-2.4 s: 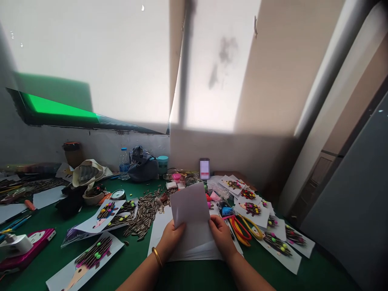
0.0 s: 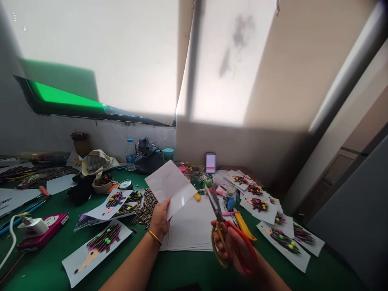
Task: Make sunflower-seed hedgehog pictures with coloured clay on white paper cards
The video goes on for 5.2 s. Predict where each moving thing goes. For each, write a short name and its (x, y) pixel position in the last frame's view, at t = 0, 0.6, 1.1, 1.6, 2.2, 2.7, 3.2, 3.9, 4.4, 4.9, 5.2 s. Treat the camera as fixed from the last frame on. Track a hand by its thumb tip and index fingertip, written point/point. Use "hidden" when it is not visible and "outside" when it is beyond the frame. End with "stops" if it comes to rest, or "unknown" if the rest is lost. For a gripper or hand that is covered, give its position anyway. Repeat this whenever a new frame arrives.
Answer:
white paper card: (171, 187) (170, 188) (188, 195) (180, 191) (173, 189) stops
scissors with red and yellow handles: (223, 226) (216, 235) (211, 240) (221, 233) (218, 238) stops
left hand: (172, 196)/(173, 195) (169, 196)/(169, 195) (183, 205)/(187, 200) (178, 200)/(178, 194) (174, 198)/(173, 193) stops
right hand: (226, 227)/(214, 222) (222, 229)/(205, 236) (215, 231)/(201, 243) (224, 226)/(208, 233) (225, 231)/(208, 240) (225, 231)/(209, 240) (228, 230)/(209, 238) (227, 232)/(210, 240) stops

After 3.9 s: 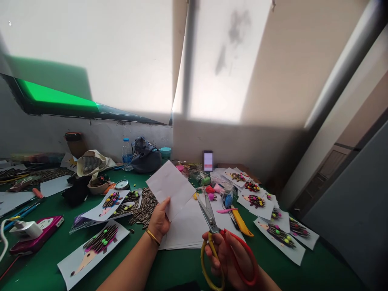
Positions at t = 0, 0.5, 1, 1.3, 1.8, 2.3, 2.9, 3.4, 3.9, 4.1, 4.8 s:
scissors with red and yellow handles: (216, 235) (216, 235) (215, 235) (216, 236) (216, 236) (216, 236) (215, 236) (214, 227) (213, 226) (214, 227) (216, 228)
right hand: (224, 230)/(207, 238) (223, 230)/(206, 238) (221, 230)/(205, 238) (221, 229)/(205, 239) (221, 229)/(205, 238) (221, 229)/(205, 238) (220, 229)/(205, 238) (219, 221)/(204, 229) (221, 220)/(204, 228) (224, 219)/(204, 228) (225, 219)/(206, 232)

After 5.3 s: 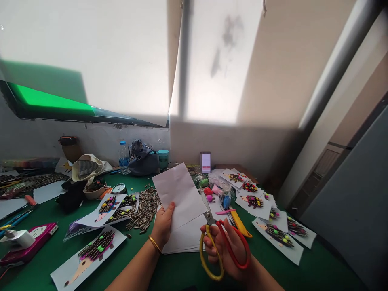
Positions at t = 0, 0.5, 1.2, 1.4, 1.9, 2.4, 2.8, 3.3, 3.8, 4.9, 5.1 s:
white paper card: (179, 195) (179, 195) (181, 197) (181, 197) (180, 198) (184, 200) (184, 200) (183, 199) (184, 200) (182, 206) (182, 206)
left hand: (175, 202)/(175, 199) (175, 203)/(176, 199) (177, 203)/(178, 201) (177, 203)/(178, 201) (177, 203)/(178, 201) (181, 206)/(182, 203) (181, 205)/(182, 203) (180, 206)/(182, 204) (175, 206)/(178, 199) (173, 202)/(171, 199) (173, 203)/(172, 200)
right hand: (225, 217)/(204, 229) (225, 218)/(206, 229) (226, 216)/(205, 227) (225, 217)/(206, 227) (225, 219)/(207, 229) (224, 218)/(206, 227) (225, 218)/(207, 226) (228, 220)/(209, 229) (228, 228)/(209, 238) (226, 227)/(212, 240) (225, 227)/(214, 241)

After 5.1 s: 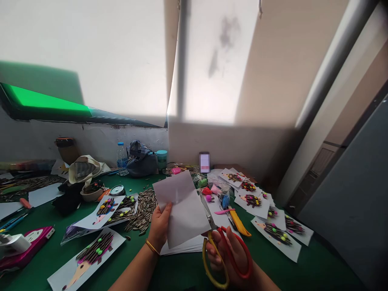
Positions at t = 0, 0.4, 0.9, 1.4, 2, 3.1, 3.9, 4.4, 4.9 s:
white paper card: (181, 207) (185, 210) (185, 210) (186, 211) (191, 216) (196, 221) (191, 216) stops
scissors with red and yellow handles: (215, 233) (216, 232) (216, 230) (217, 230) (219, 227) (224, 224) (253, 221) (241, 232) (247, 231)
left hand: (173, 203)/(171, 200) (177, 205)/(176, 201) (177, 205)/(176, 200) (178, 206)/(177, 201) (183, 209)/(183, 206) (187, 212)/(187, 208) (184, 209)/(182, 207) stops
right hand: (224, 227)/(213, 241) (226, 225)/(214, 239) (227, 222)/(214, 238) (229, 224)/(215, 237) (227, 220)/(213, 231) (227, 213)/(210, 218) (253, 225)/(253, 215) (246, 233)/(243, 225) (200, 209)/(199, 206)

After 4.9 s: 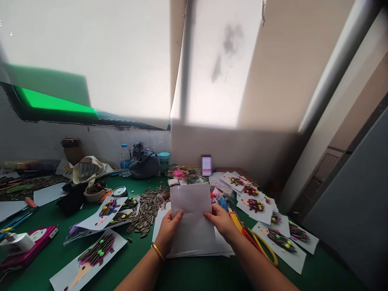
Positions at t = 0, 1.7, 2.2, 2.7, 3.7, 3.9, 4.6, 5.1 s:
white paper card: (193, 218) (194, 209) (195, 212) (198, 219) (198, 220) (198, 220) (199, 220) (197, 232)
right hand: (203, 212)/(201, 210) (207, 220)/(204, 222) (208, 216)/(205, 213) (209, 214)/(205, 209) (209, 212)/(205, 210) (210, 212)/(205, 210) (209, 212)/(204, 210) (206, 220)/(205, 216)

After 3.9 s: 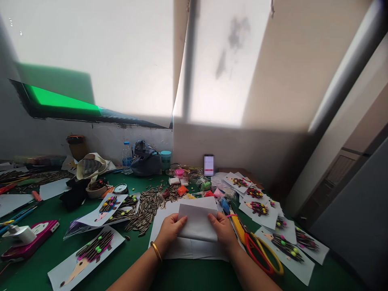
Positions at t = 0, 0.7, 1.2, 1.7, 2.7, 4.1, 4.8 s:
white paper card: (198, 221) (198, 222) (196, 233) (198, 224) (197, 224) (200, 216) (197, 218)
right hand: (209, 214)/(205, 211) (209, 214)/(205, 211) (205, 221)/(205, 217) (206, 217)/(205, 219) (206, 218)/(204, 220) (210, 216)/(206, 215) (205, 224)/(203, 213)

